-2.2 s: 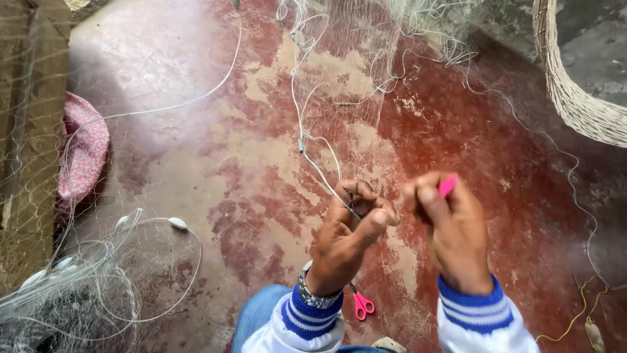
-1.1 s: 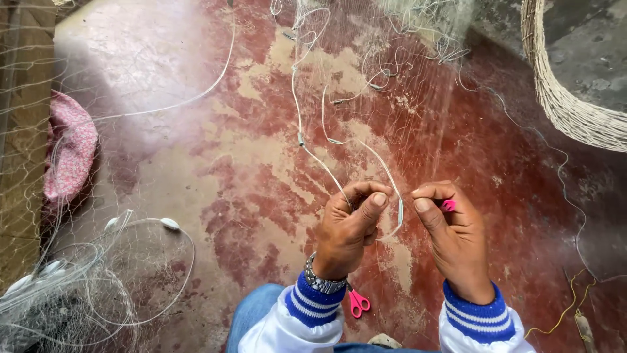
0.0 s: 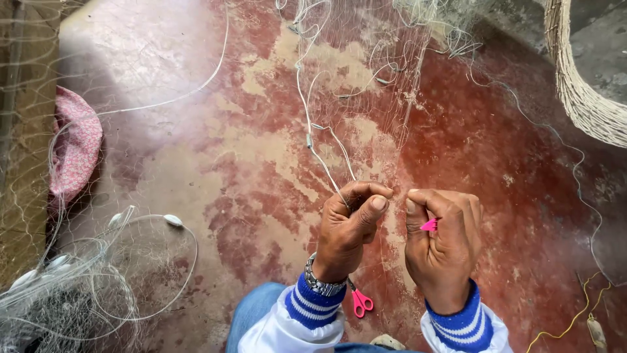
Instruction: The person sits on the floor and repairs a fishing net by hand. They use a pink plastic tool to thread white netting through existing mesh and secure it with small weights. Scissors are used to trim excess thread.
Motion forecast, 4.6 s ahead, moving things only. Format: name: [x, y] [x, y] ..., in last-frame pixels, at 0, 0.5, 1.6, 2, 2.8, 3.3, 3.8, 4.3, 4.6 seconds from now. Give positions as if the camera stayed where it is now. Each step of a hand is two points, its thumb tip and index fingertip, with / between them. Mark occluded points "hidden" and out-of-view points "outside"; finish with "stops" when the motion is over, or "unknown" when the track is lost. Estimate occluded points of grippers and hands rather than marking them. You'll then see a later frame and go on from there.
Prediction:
pink plastic netting needle: [429, 226] [429, 214] [419, 231] [402, 198] [480, 269] [447, 291] [427, 292] [386, 189] [372, 194]
left hand: [381, 203]/[384, 194] [374, 200]/[378, 192] [371, 196]/[375, 189] [375, 199]/[380, 193] [375, 198]/[382, 190] [367, 193]/[375, 189] [383, 202]/[375, 201] [353, 185]/[361, 206] [360, 185]/[364, 205]
right hand: [406, 200]/[414, 194] [401, 205]/[413, 187] [421, 234]/[403, 227] [401, 206]/[393, 198] [467, 269]/[465, 245] [427, 288]/[413, 276] [413, 296]/[387, 274] [384, 194]/[387, 181] [368, 203]/[369, 173]

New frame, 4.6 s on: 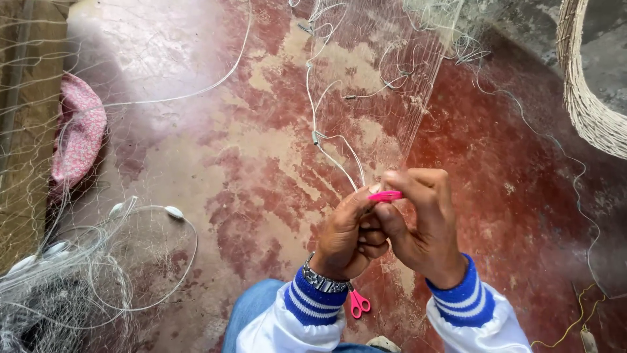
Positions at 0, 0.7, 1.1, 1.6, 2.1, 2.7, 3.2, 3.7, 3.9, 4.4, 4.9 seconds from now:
pink plastic netting needle: [386, 196] [478, 235] [390, 272] [421, 192] [405, 182] [381, 284] [405, 198] [559, 248] [572, 256] hidden hidden
white fishing net with weighted cord: [364, 112] [359, 109] [358, 110] [360, 112] [361, 112] [354, 112] [360, 112] [351, 112] [353, 112] [361, 113] [363, 115]
left hand: [372, 186]/[375, 206] [363, 183]/[359, 201] [357, 181]/[374, 183] [373, 195]/[366, 183] [382, 197]/[375, 187] [367, 195]/[360, 182] [381, 205]/[372, 192] [348, 190]/[352, 182] [348, 189]/[349, 182] [364, 196]/[358, 186] [400, 202]/[396, 195]
right hand: [381, 205]/[385, 174] [469, 242]/[470, 215] [391, 276]/[375, 256] [424, 197]/[416, 185] [399, 191]/[401, 163] [385, 292]/[371, 286] [417, 212]/[417, 180] [553, 255]/[525, 234] [574, 265]/[549, 242] [607, 317]/[596, 311] outside/[577, 342]

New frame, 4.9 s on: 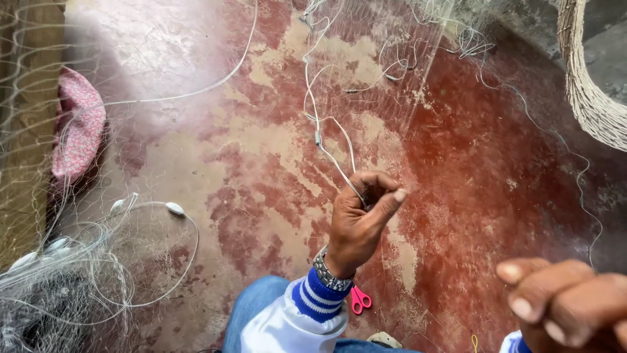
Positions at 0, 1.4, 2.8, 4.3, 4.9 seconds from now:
pink plastic netting needle: hidden [579, 234] [389, 202] [371, 219] [372, 224]
pink-handled scissors: [358, 296] [358, 296] [358, 296] hidden [422, 194]
white fishing net with weighted cord: [362, 108] [354, 105] [348, 104] [361, 102] [365, 103]
left hand: [400, 197]/[396, 189] [370, 182]/[381, 171] [361, 185]/[361, 173] [369, 187]/[370, 181] [369, 188]/[367, 182]
right hand: outside/[579, 337] [586, 233]/[551, 222] [416, 222]/[415, 187] [351, 285]/[354, 280] [426, 198]/[413, 186]

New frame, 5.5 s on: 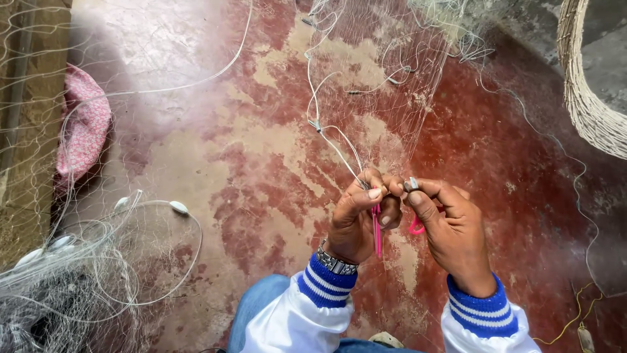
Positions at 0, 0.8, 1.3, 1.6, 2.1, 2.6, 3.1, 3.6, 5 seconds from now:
pink plastic netting needle: [377, 227] [377, 228] [377, 229] [378, 229] [368, 223] [368, 222] [368, 227] [369, 233] [380, 249]
pink-handled scissors: [416, 208] [420, 205] [420, 198] [421, 196] [435, 195] [430, 201] [420, 198] [416, 197] [316, 296]
white fishing net with weighted cord: [368, 108] [371, 109] [372, 108] [372, 108] [370, 108] [371, 108] [372, 106] [372, 108] [410, 123]
left hand: [376, 192]/[377, 188] [379, 191]/[377, 189] [380, 192]/[377, 190] [381, 192]/[377, 189] [385, 178]/[384, 164] [377, 171]/[389, 172] [380, 177]/[395, 176] [379, 180]/[394, 180] [355, 196]/[400, 181]
right hand: [410, 194]/[404, 189] [410, 193]/[404, 185] [416, 193]/[410, 184] [417, 190]/[410, 181] [420, 192]/[421, 185] [411, 197]/[413, 187] [402, 194]/[410, 180] [400, 193]/[404, 182] [373, 260]/[375, 252]

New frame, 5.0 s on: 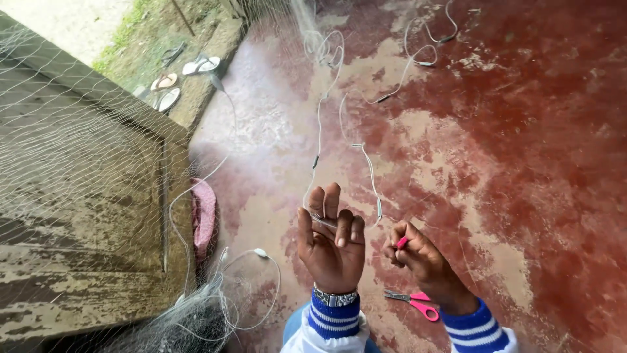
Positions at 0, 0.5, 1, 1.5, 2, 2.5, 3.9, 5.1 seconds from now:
pink plastic netting needle: [402, 243] [495, 237] [501, 227] [490, 231] [491, 232] [486, 230] [438, 206] [332, 203]
white fishing net with weighted cord: [343, 132] [361, 144] [378, 139] [358, 147] [356, 144] [349, 149] [306, 141] [283, 146]
left hand: [299, 213]/[316, 191] [344, 208]/[354, 188] [348, 206]/[354, 190] [353, 208]/[360, 193] [324, 205]/[331, 193] [320, 207]/[322, 202] [342, 213]/[329, 214] [316, 206]/[311, 211]
right hand: [397, 255]/[395, 247] [461, 230]/[445, 226] [470, 216]/[457, 206] [454, 226]/[437, 218] [449, 235]/[436, 224] [446, 238]/[431, 226] [431, 223]/[428, 209] [381, 241]/[384, 259]

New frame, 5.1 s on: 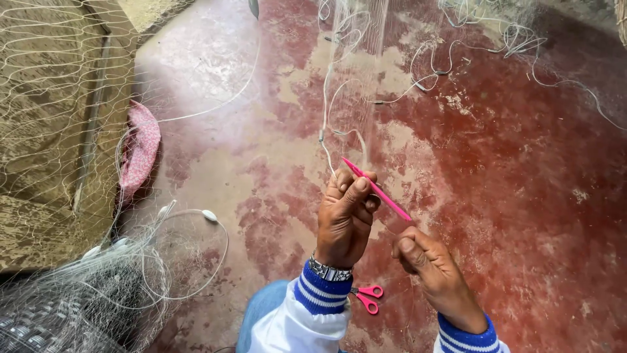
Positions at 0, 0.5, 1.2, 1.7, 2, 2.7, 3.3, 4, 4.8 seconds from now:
pink plastic netting needle: [377, 189] [384, 193] [450, 196] [568, 220] [598, 221] [433, 226] [428, 175] [466, 223] [448, 223]
white fishing net with weighted cord: [349, 106] [348, 107] [372, 109] [370, 110] [371, 111] [376, 111] [382, 110] [401, 120] [397, 122]
left hand: [360, 186]/[344, 189] [369, 190]/[347, 192] [390, 204]/[367, 201] [387, 204]/[367, 199] [385, 202]/[366, 197] [393, 207]/[371, 203] [403, 215]/[377, 215] [385, 199]/[369, 204] [403, 216]/[371, 207]
right hand: [406, 242]/[395, 259] [419, 246]/[427, 205] [461, 215]/[451, 190] [572, 229]/[571, 211] [586, 229]/[589, 216] [408, 225]/[412, 203] [418, 184]/[410, 186] [434, 210]/[434, 205] [424, 215]/[425, 213]

